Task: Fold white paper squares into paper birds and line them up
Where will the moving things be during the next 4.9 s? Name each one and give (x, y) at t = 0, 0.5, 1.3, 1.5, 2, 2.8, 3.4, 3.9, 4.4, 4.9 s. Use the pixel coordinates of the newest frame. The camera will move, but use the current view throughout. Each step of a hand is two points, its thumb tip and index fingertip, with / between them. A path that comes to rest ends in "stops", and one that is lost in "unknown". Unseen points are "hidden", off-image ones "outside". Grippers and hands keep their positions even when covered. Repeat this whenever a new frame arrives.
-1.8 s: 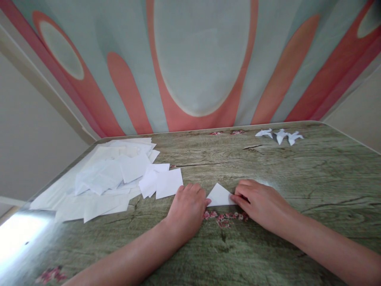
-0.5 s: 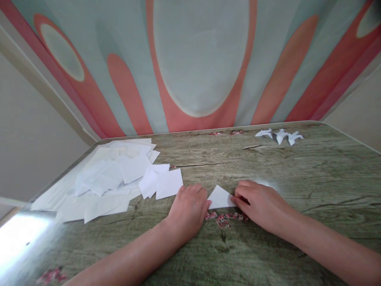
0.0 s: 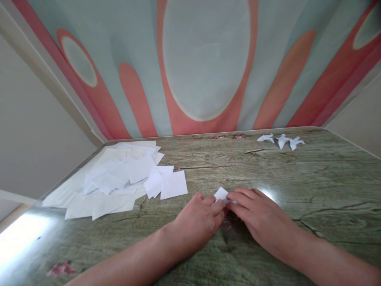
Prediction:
left hand: (219, 221)/(225, 214) (208, 224)/(210, 222) (211, 204)/(216, 183) (209, 201)/(222, 191) (209, 203)/(216, 209) (210, 212)/(212, 212) (206, 202)/(203, 209) (205, 202)/(202, 208) (206, 202)/(202, 206) (207, 206)/(214, 199)
right hand: (237, 209)/(230, 210) (254, 215)/(248, 218) (235, 204)/(227, 187) (233, 204)/(230, 204) (235, 210)/(221, 205) (237, 207)/(231, 210) (230, 195)/(234, 201) (229, 194)/(236, 200) (229, 194)/(237, 200) (229, 193)/(235, 197)

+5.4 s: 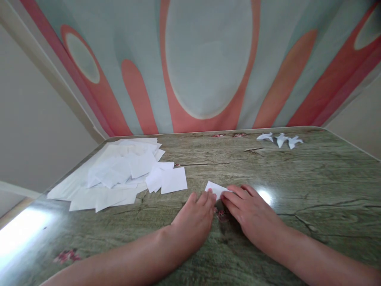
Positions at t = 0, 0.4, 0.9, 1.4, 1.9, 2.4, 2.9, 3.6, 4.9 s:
white origami paper square: (217, 191) (214, 194) (217, 196) (222, 197) (220, 193) (220, 191) (223, 196) (227, 186) (229, 185)
left hand: (211, 216)/(215, 202) (191, 222)/(201, 205) (211, 210)/(207, 173) (218, 216)/(222, 199) (214, 200)/(211, 202) (211, 193)/(206, 198) (215, 202)/(216, 187) (218, 188)/(215, 193) (219, 184)/(217, 188)
right hand: (229, 209)/(223, 204) (241, 201)/(236, 202) (228, 198)/(221, 177) (234, 201)/(227, 203) (231, 198)/(232, 202) (232, 189)/(240, 198) (228, 198)/(224, 184) (234, 189)/(237, 192) (235, 190)/(232, 188)

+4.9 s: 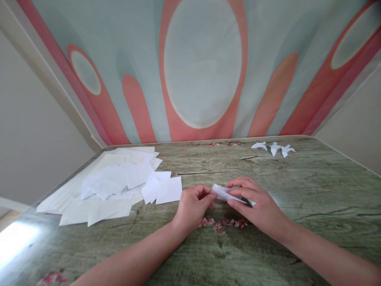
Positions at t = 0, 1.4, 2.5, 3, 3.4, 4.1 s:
white origami paper square: (226, 195) (223, 186) (225, 189) (229, 201) (228, 206) (227, 201)
left hand: (216, 194)/(214, 199) (216, 189)/(212, 193) (212, 192)/(214, 187) (217, 202)/(222, 203) (214, 199)/(218, 200) (208, 200)/(221, 203)
right hand: (231, 201)/(229, 198) (233, 191)/(232, 188) (231, 195)/(232, 195) (239, 193)/(226, 182) (236, 209)/(226, 203) (240, 201)/(230, 201)

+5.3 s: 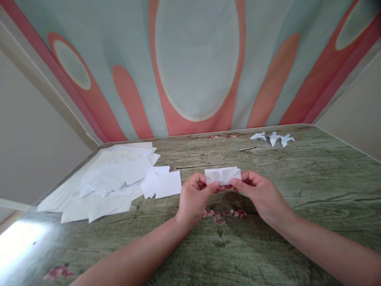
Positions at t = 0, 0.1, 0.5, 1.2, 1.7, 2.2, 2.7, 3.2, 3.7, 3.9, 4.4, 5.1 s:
white origami paper square: (223, 176) (223, 177) (223, 178) (222, 177) (220, 173) (222, 180) (222, 182) (223, 180) (223, 179) (223, 180) (222, 184) (222, 187)
left hand: (221, 182)/(209, 187) (221, 182)/(209, 186) (221, 184)/(207, 175) (225, 185)/(220, 190) (216, 181)/(209, 188) (217, 189)/(216, 191) (226, 189)/(223, 189) (227, 188)/(226, 192) (224, 186)/(224, 190) (225, 188)/(224, 190) (225, 191)/(223, 191) (219, 191)/(222, 196)
right hand: (233, 181)/(237, 186) (232, 181)/(236, 186) (226, 186)/(224, 182) (229, 182)/(229, 186) (235, 178)/(235, 181) (230, 183)/(232, 186) (227, 186)/(229, 188) (226, 186)/(232, 190) (225, 186)/(225, 189) (224, 187)/(224, 190) (225, 191)/(225, 192) (226, 191)/(226, 192)

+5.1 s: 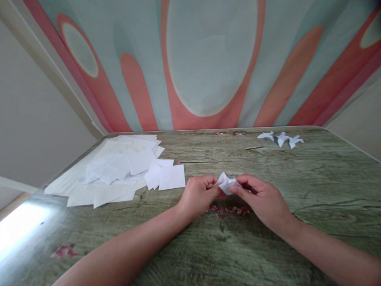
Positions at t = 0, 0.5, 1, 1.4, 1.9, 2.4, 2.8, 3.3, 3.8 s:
left hand: (224, 187)/(226, 192) (227, 183)/(228, 189) (229, 189)/(233, 193) (230, 190)/(235, 194) (234, 192)/(234, 193) (228, 191)/(231, 195) (229, 188)/(225, 185) (228, 184)/(228, 184) (228, 185)/(229, 185)
right hand: (231, 187)/(231, 189) (233, 185)/(232, 186) (233, 184)/(233, 188) (232, 185)/(233, 189) (232, 186)/(235, 189) (230, 187)/(228, 185) (231, 184)/(228, 183) (233, 186)/(224, 182) (232, 185)/(225, 183)

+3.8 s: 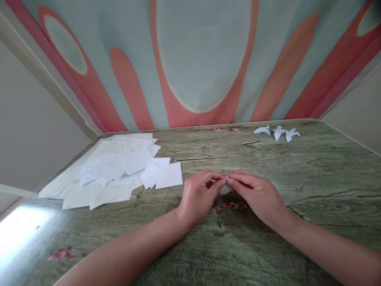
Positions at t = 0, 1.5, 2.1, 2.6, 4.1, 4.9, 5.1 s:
white origami paper square: (226, 186) (219, 183) (221, 181) (223, 191) (225, 189) (222, 177) (220, 174)
left hand: (224, 181)/(225, 181) (223, 182)/(217, 181) (228, 187)/(225, 190) (231, 198)/(225, 203) (228, 193)/(220, 198) (225, 182)/(217, 188) (225, 182)/(220, 187)
right hand: (228, 181)/(220, 180) (228, 182)/(228, 186) (225, 188)/(224, 176) (226, 188)/(225, 193) (227, 184)/(230, 194) (227, 181)/(231, 195) (229, 179)/(230, 189)

